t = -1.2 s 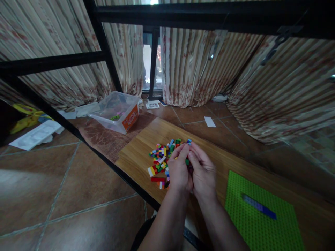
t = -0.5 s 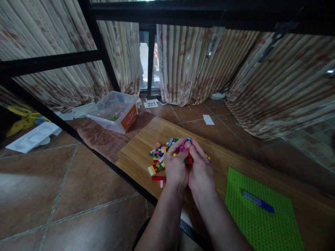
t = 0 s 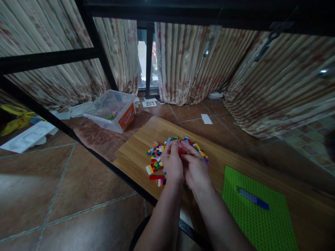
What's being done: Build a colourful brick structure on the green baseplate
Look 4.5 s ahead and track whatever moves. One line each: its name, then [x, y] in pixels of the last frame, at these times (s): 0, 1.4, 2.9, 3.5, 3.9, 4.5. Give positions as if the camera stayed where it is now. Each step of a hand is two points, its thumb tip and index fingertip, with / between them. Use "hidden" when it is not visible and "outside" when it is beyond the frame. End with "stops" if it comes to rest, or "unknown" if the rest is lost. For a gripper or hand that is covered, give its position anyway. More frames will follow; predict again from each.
dark blue brick: hidden hidden [204, 151] [214, 164] [226, 178] [300, 216]
left hand: [177, 142]/[181, 142] [146, 139]/[150, 139] [209, 158]/[207, 158] [190, 166]/[189, 164] [194, 154]/[192, 152] [245, 189]/[242, 186]
right hand: [181, 154]/[183, 143] [191, 158]/[185, 151] [206, 154]/[202, 150] [217, 160]/[210, 160] [227, 179]/[221, 169] [296, 221]/[291, 206]

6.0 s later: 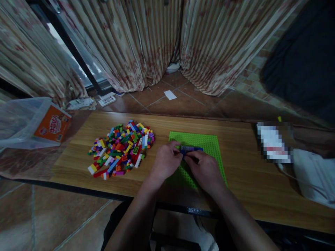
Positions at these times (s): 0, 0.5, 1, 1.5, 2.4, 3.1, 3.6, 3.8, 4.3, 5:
left hand: [180, 155]/[183, 146] [178, 154]/[181, 146] [178, 154]/[181, 146] [176, 154]/[180, 147] [177, 154]/[181, 148] [177, 156]/[181, 148] [177, 155]/[181, 148] [177, 155]/[181, 148] [178, 158]/[181, 151] [180, 160]/[183, 153]

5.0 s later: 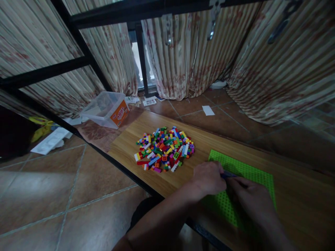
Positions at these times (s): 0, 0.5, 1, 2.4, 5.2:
left hand: [221, 182]/[224, 175] [222, 184]/[224, 175] [219, 181]/[224, 175] [225, 180]/[236, 166] [169, 133]/[176, 148]
right hand: [228, 178]/[226, 182] [228, 177]/[226, 183] [228, 177]/[225, 183] [279, 176]/[277, 184] [165, 132]/[165, 131]

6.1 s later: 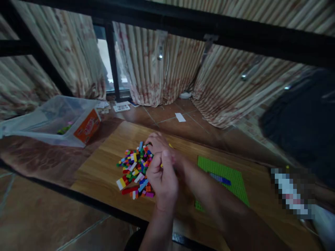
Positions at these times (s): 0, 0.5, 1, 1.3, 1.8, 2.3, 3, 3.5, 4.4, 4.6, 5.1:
dark green brick: hidden hidden [150, 145] [154, 143] [220, 182] [224, 193] [218, 192] stops
left hand: [166, 150]/[175, 162] [160, 149]/[169, 158] [122, 149]/[135, 158] [113, 150]/[126, 157] [188, 159]/[189, 162] [198, 175]/[201, 181] [207, 190]/[210, 190] [209, 188]/[213, 189] stops
right hand: [148, 145]/[145, 146] [144, 146]/[146, 147] [147, 151]/[146, 148] [150, 148]/[150, 145] [219, 182]/[218, 178] [219, 193]/[214, 190] [220, 195]/[217, 193] [217, 193]/[213, 193] [217, 194]/[213, 192] [216, 194]/[213, 193] [219, 188]/[214, 192]

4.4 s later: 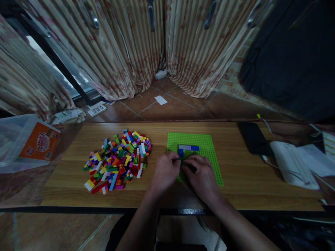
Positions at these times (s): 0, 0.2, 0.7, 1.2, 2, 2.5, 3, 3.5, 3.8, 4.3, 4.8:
left hand: [177, 161]/[181, 161] [177, 160]/[182, 160] [177, 161]/[182, 161] [177, 161]/[181, 161] [176, 162]/[179, 164] [177, 164]/[181, 166] [176, 164]/[181, 166] [177, 164]/[180, 166] [173, 156]/[175, 160] [176, 163]/[179, 163] [178, 162]/[177, 162]
right hand: [185, 165]/[182, 164] [184, 165]/[182, 165] [186, 159]/[183, 164] [186, 159]/[183, 163] [188, 160]/[186, 165] [185, 163]/[184, 166] [185, 163]/[184, 166] [190, 158]/[189, 161] [206, 150]/[204, 152] [196, 151]/[200, 144] [181, 163]/[180, 149]

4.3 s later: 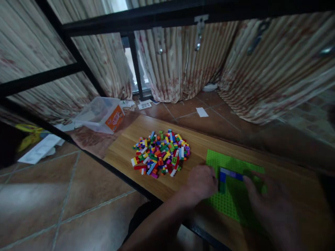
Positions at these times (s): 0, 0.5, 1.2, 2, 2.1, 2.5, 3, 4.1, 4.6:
purple, white and orange brick cluster: hidden hidden hidden hidden hidden hidden hidden [144, 144] [149, 135]
left hand: [213, 180]/[215, 181] [217, 180]/[213, 179] [217, 178]/[215, 179] [217, 178]/[215, 178] [217, 177]/[215, 178] [217, 178]/[215, 178] [218, 177]/[216, 178] [103, 141]/[108, 143] [138, 131]/[149, 136]
right hand: [242, 179]/[248, 173] [218, 182]/[220, 168] [217, 181]/[220, 168] [217, 180]/[220, 168] [217, 180]/[220, 168] [217, 180]/[219, 167] [217, 181]/[219, 168] [144, 148]/[141, 143] [151, 139]/[152, 129]

